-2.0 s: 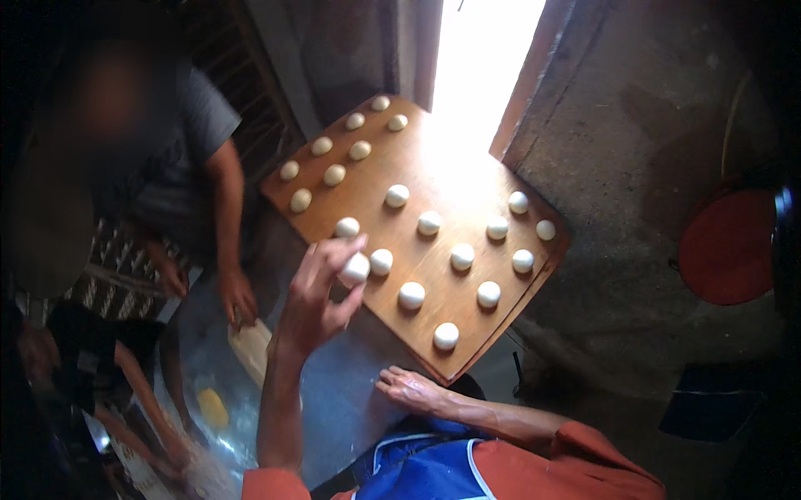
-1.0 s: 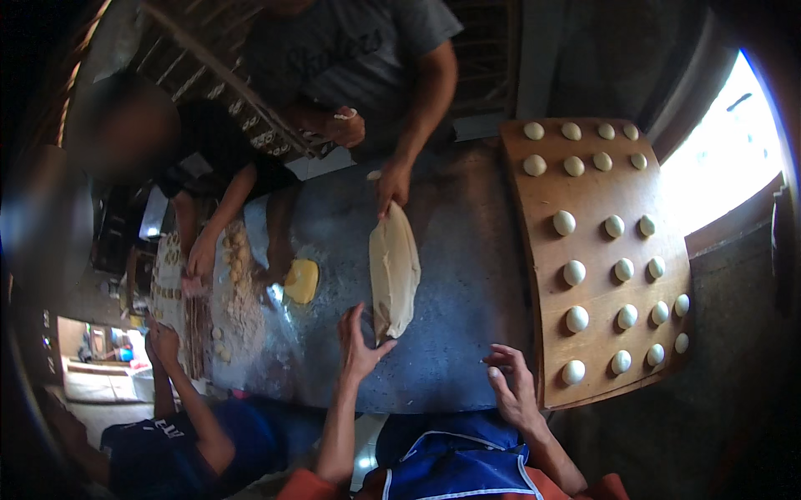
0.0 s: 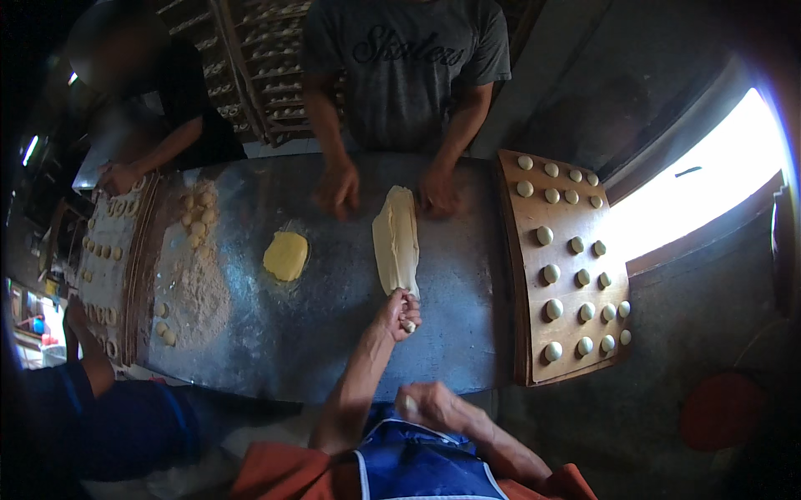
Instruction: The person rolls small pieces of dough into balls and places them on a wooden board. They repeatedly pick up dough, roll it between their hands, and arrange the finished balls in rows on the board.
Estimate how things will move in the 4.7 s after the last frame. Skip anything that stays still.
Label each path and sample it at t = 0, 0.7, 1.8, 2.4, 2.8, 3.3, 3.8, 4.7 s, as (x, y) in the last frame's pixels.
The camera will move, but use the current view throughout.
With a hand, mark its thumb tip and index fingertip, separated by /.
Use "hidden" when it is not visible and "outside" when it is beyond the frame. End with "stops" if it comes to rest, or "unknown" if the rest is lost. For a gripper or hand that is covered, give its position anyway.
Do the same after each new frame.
white dough ball: (409, 326) (394, 382) (321, 321) (328, 347) (309, 327) (310, 363) (314, 349) (615, 252)
white dough ball: (408, 404) hidden (455, 323) (460, 344) hidden hidden hidden (621, 278)
long slab of pale dough: (397, 242) (394, 260) stops
left hand: (407, 291)/(407, 300) (386, 373)/(385, 382) (335, 320)/(324, 315) (338, 336)/(328, 334) (323, 326)/(315, 323) (312, 348)/(305, 344) (322, 354)/(326, 343) (588, 249)/(598, 245)
right hand: (398, 397)/(399, 383) (353, 340)/(362, 338) (432, 332)/(452, 312) (440, 337)/(454, 324) (437, 324)/(451, 315) (430, 342)/(438, 333) (442, 348)/(448, 341) (611, 307)/(621, 293)

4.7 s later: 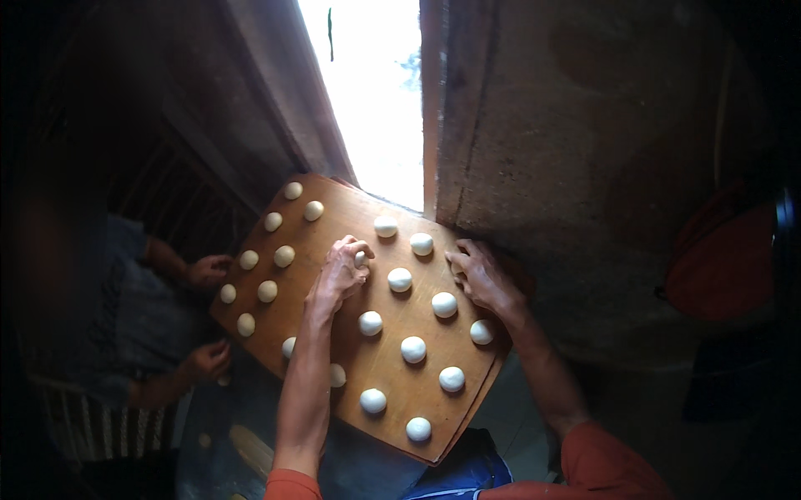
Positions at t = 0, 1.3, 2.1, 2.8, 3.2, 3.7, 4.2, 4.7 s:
white dough ball: (360, 259) outside outside outside outside (339, 272) (343, 256) (343, 256)
white dough ball: (457, 265) (378, 454) (384, 474) (393, 458) (414, 412) (458, 291) (459, 259) (459, 259)
long slab of pale dough: (253, 451) (253, 451) (253, 451) (253, 451) (253, 451) (253, 451) (253, 451) (299, 463)
left hand: (364, 267)/(370, 247) (325, 499)/outside outside outside outside (345, 296)/(321, 247) (392, 440)/(359, 406) (328, 482)/(288, 483)
right hand: (458, 271)/(450, 246) (369, 464)/(363, 449) (371, 463)/(366, 454) (382, 451)/(379, 449) (395, 457)/(391, 455) (439, 306)/(497, 257) (369, 407)/(344, 397) (359, 489)/(354, 482)

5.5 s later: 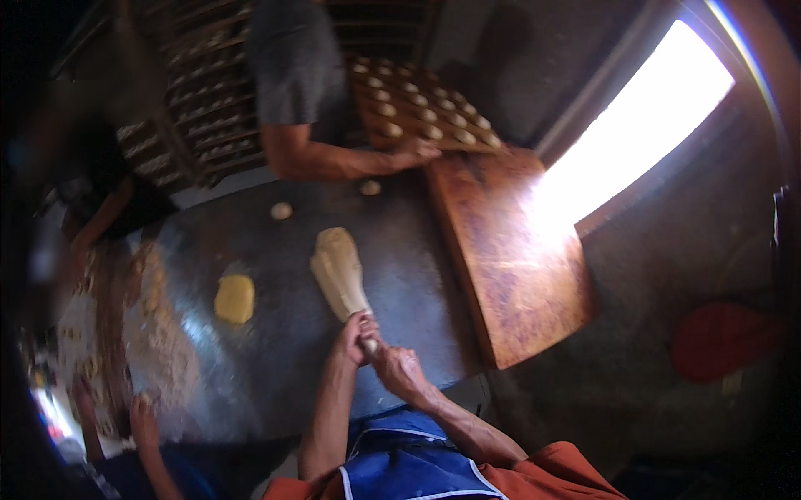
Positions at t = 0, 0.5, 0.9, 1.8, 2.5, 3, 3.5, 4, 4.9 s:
white dough ball: hidden (341, 372) (398, 394) (340, 380) hidden hidden hidden (313, 399) (512, 309)
white dough ball: (372, 346) hidden hidden (412, 368) (440, 360) (417, 322) hidden hidden (518, 343)
long slab of pale dough: (340, 275) (330, 279) (344, 289) stops
left hand: (371, 308)/(375, 319) (339, 341)/(341, 346) (396, 380)/(389, 386) (341, 365)/(328, 363) (341, 374)/(329, 370) (320, 346)/(311, 341) (311, 367)/(301, 363) (317, 398)/(322, 381) (488, 329)/(499, 288)
right hand: (379, 360)/(386, 354) (298, 344)/(289, 311) (299, 352)/(313, 356) (406, 361)/(412, 342) (427, 366)/(437, 341) (414, 334)/(425, 314) (430, 345)/(438, 324) (428, 355)/(431, 349) (499, 365)/(547, 331)

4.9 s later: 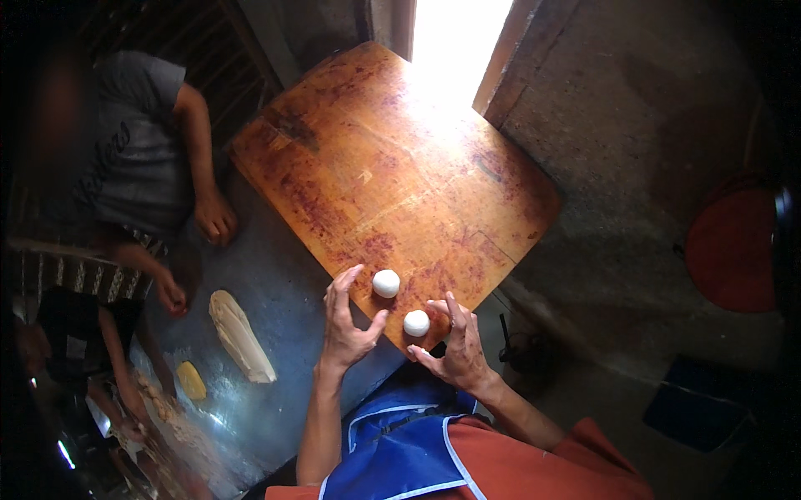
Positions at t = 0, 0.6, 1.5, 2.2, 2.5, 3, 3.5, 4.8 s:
long slab of pale dough: (240, 336) (240, 336) (228, 344) (190, 385) (190, 385) (190, 385) (190, 385) (225, 330)
left hand: (380, 312)/(359, 266) (347, 368)/(340, 342) (265, 362)/(239, 360) (270, 426)/(261, 416) (266, 431)/(260, 431) (260, 436)/(256, 427) (264, 437)/(256, 433) (239, 343)/(227, 348)
right hand: (414, 348)/(448, 295) (358, 365)/(353, 349) (267, 407)/(234, 367) (265, 416)/(268, 407) (268, 425)/(270, 416) (262, 425)/(268, 420) (270, 429)/(268, 421) (270, 340)/(270, 337)

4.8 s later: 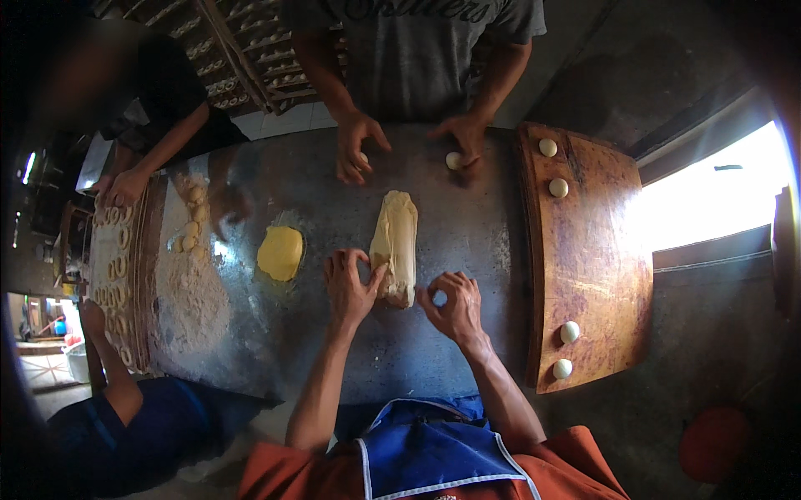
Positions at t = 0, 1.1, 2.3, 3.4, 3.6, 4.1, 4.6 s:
long slab of pale dough: (394, 247) (400, 311) stops
left hand: (383, 267)/(365, 260) (399, 344)/(376, 353) (415, 363)/(406, 379) (399, 360)/(381, 370) (408, 366)/(391, 375) (415, 373)/(395, 385) (415, 375)/(394, 389)
right hand: (430, 293)/(434, 291) (416, 303)/(416, 298) (432, 366)/(427, 355) (415, 372)/(399, 359) (416, 372)/(405, 358) (429, 380)/(415, 373) (428, 385)/(415, 373)

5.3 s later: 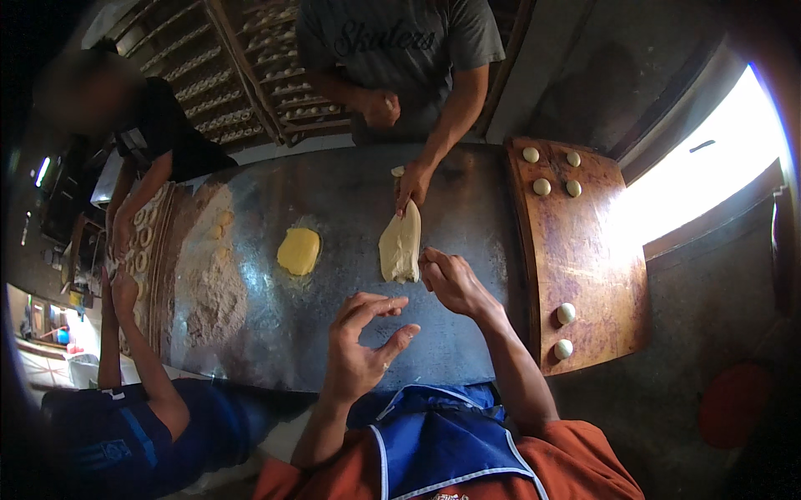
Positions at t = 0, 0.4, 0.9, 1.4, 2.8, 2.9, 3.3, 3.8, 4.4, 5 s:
long slab of pale dough: (400, 245) (400, 245) (400, 245) (400, 245) (400, 245) (400, 245) (400, 245) (400, 245) (400, 245) (413, 235)
left hand: (417, 326)/(407, 302) (360, 308)/(384, 321) (382, 293)/(381, 301) (418, 328)/(420, 306) (375, 261)/(374, 246) (391, 259)/(384, 234) (407, 286)/(401, 246) (277, 239)/(295, 209) (380, 247)/(364, 238) (429, 307)/(419, 302)
right hand: (424, 269)/(427, 273) (405, 258)/(403, 264) (487, 264)/(417, 291) (428, 327)/(403, 309) (423, 306)/(423, 298) (424, 287)/(420, 267) (428, 245)/(403, 237) (426, 263)/(388, 240) (419, 274)/(391, 271) (404, 256)/(397, 275)

